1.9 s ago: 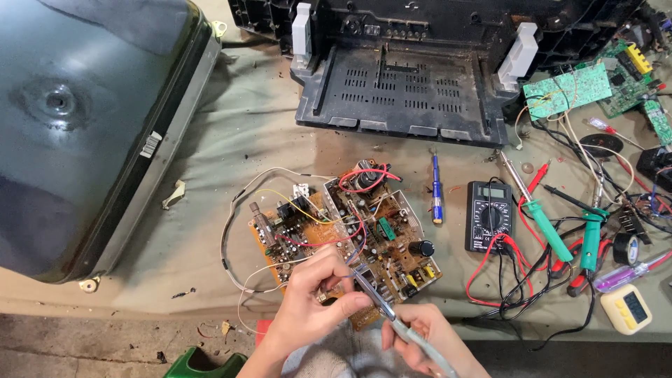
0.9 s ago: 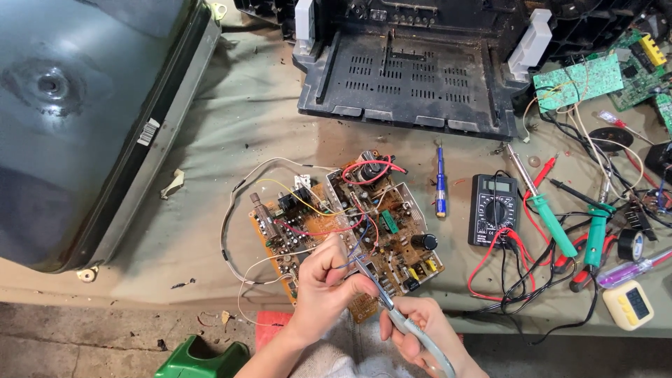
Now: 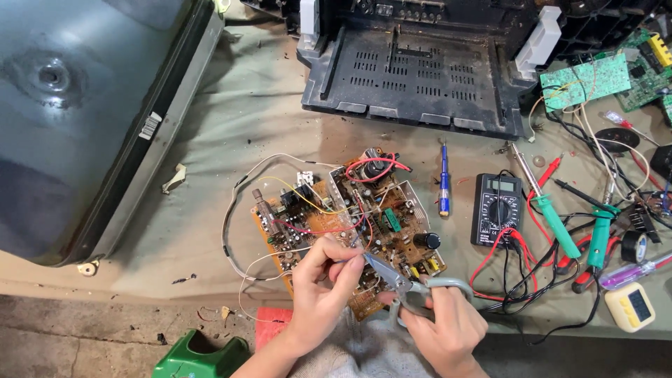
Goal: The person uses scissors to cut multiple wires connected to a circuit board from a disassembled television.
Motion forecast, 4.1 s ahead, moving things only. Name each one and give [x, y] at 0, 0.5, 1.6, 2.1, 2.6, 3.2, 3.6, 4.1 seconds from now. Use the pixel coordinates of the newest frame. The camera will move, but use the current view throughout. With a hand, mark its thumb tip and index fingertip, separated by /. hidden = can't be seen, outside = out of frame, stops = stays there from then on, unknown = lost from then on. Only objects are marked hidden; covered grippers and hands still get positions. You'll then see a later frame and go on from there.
gray-handled scissors: [407, 288] [398, 292] [390, 302] [388, 305] [387, 308] [388, 310] [387, 311] [388, 302]
right hand: [378, 296]/[423, 299] [367, 337]/[416, 297] [383, 344]/[388, 320] [396, 335]/[386, 321] [394, 343]/[382, 323] [393, 332]/[388, 326] [397, 344]/[390, 327] [366, 341]/[400, 325]

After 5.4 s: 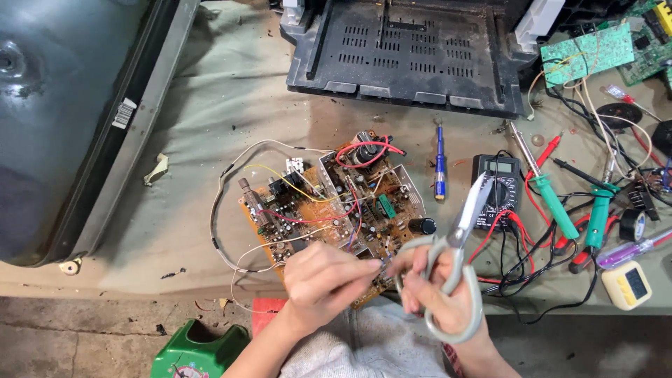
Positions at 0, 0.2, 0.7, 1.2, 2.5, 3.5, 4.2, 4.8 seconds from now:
gray-handled scissors: [453, 248] [451, 236] [460, 239] [462, 246] [412, 261] [451, 244] [445, 265] [413, 267]
thin blue wire: [382, 268] [391, 273] [390, 282] [389, 280] [379, 252] [395, 254] [395, 265] [391, 258]
left hand: [371, 268]/[372, 263] [376, 281]/[382, 272] [383, 286]/[386, 281] [384, 286]/[386, 279] [369, 263]/[375, 255] [383, 265]/[384, 256] [382, 274]/[387, 265] [385, 271]/[382, 261]
right hand: [409, 281]/[416, 278] [402, 267]/[418, 263] [405, 274]/[424, 267] [403, 277]/[424, 268] [385, 257]/[399, 259] [405, 254]/[417, 249] [403, 266]/[419, 262] [394, 265]/[404, 262]

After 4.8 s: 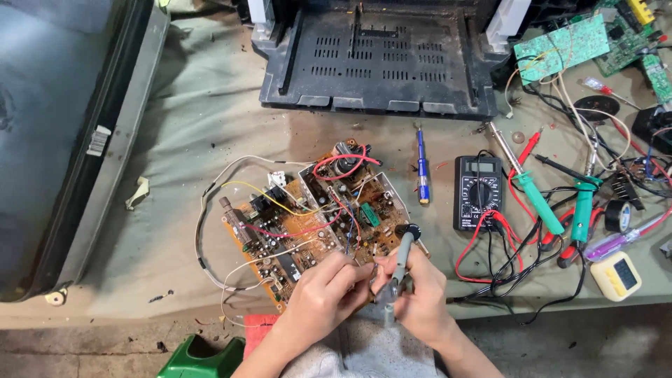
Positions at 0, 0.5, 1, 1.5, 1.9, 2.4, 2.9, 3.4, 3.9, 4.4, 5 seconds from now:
gray-handled scissors: [398, 275] [504, 241] [424, 279] [414, 283] [425, 289] [474, 250] [378, 298] [383, 300] [387, 297] [391, 296] [394, 295]
thin blue wire: [375, 268] [363, 278] [375, 268] [384, 266] [388, 268] [361, 276] [338, 263] [343, 274] [345, 273] [345, 275] [339, 288]
left hand: [370, 281]/[366, 271] [353, 281]/[355, 276] [355, 284]/[365, 268] [377, 290]/[378, 273] [382, 292]/[381, 275] [350, 279]/[351, 278] [330, 268]/[330, 265] [335, 275]/[334, 273] [336, 276]/[335, 272] [338, 276]/[338, 276] [333, 287]/[332, 290]
right hand: [379, 274]/[388, 271] [445, 242]/[453, 244] [382, 277]/[401, 273] [387, 274]/[402, 272] [393, 271]/[410, 274] [451, 245]/[444, 245] [372, 312]/[366, 311] [365, 341]/[378, 310] [361, 330]/[407, 307] [365, 331]/[409, 307] [373, 314]/[413, 300]

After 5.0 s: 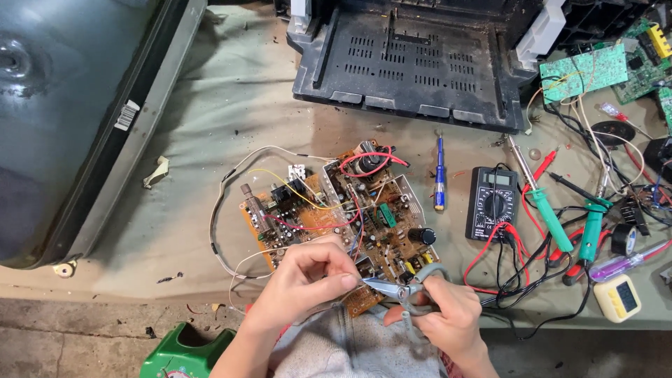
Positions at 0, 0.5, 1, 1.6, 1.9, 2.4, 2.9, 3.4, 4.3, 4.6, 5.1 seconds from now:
gray-handled scissors: [406, 294] [419, 283] [403, 295] [395, 301] [395, 301] [398, 296] [402, 291] [404, 293] [445, 279] [461, 264] [446, 260]
thin blue wire: [361, 280] [358, 272] [369, 259] [369, 266] [371, 270] [370, 269] [370, 271] [370, 271] [382, 280] [390, 285] [389, 293]
left hand: [356, 279]/[354, 282] [354, 273]/[353, 277] [357, 264]/[360, 256] [355, 272]/[356, 264] [357, 274]/[357, 266] [357, 271]/[357, 265] [358, 272]/[358, 267] [359, 274]/[360, 267] [372, 276]/[373, 276] [383, 287]/[380, 288] [384, 289]/[380, 288]
right hand: [384, 311]/[425, 301] [415, 293]/[448, 278] [386, 330]/[404, 307] [389, 321]/[389, 303] [374, 339]/[402, 309] [374, 333]/[415, 310] [376, 324]/[407, 287] [377, 318]/[422, 308] [397, 293]/[418, 285] [400, 285]/[424, 278] [403, 287]/[417, 280]

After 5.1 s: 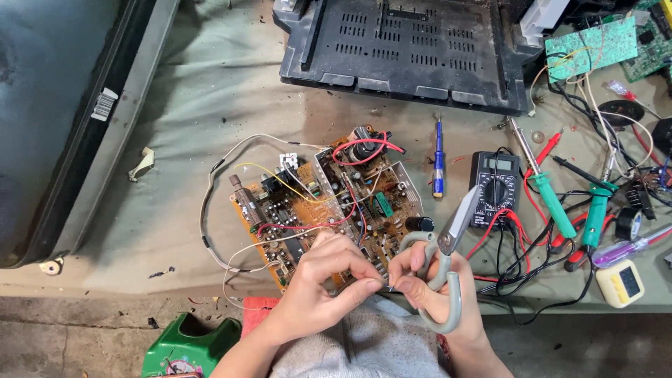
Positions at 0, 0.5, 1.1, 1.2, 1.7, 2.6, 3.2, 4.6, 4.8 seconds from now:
gray-handled scissors: [444, 251] [450, 237] [447, 250] [447, 248] [452, 253] [431, 283] [428, 282] [432, 251] [431, 230]
thin blue wire: [385, 287] [387, 278] [396, 284] [396, 283] [395, 272] [388, 257] [391, 257] [370, 273] [373, 278]
left hand: [380, 283]/[376, 281] [380, 278]/[375, 276] [386, 281]/[387, 279] [385, 279]/[387, 278] [379, 278]/[390, 267] [381, 267]/[380, 257] [388, 272]/[372, 261] [383, 274]/[349, 262] [387, 279]/[351, 260]
right hand: [399, 280]/[415, 271] [400, 278]/[414, 262] [397, 293]/[418, 276] [396, 292]/[417, 276] [393, 281]/[413, 266] [391, 272]/[414, 272] [392, 271]/[413, 270] [395, 274]/[409, 258] [403, 279]/[407, 259]

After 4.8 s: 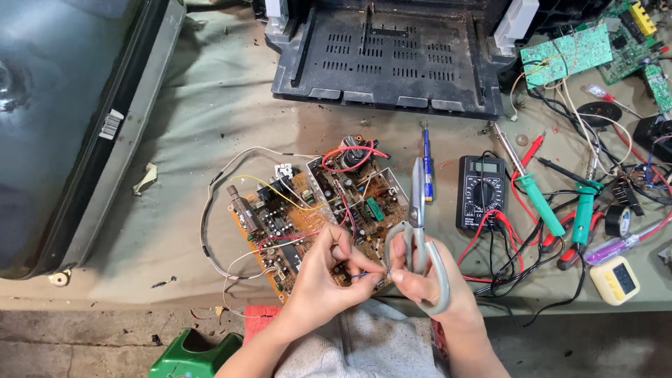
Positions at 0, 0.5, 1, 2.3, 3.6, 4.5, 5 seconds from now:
gray-handled scissors: [418, 228] [423, 265] [383, 271] [393, 291] [375, 284] [447, 257] [393, 318]
thin blue wire: [364, 275] [340, 233] [342, 235] [340, 249] [343, 234] [395, 315] [363, 297]
left hand: [378, 275]/[342, 258] [341, 238]/[312, 229] [340, 239]/[315, 233] [344, 250]/[321, 245] [380, 262]/[315, 261] [364, 305]/[382, 304] [365, 301]/[357, 299]
right hand: [393, 275]/[398, 257] [402, 281]/[396, 273] [352, 313]/[402, 282] [421, 326]/[383, 321] [399, 309]/[362, 319] [469, 278]/[422, 297] [390, 347]/[387, 339]

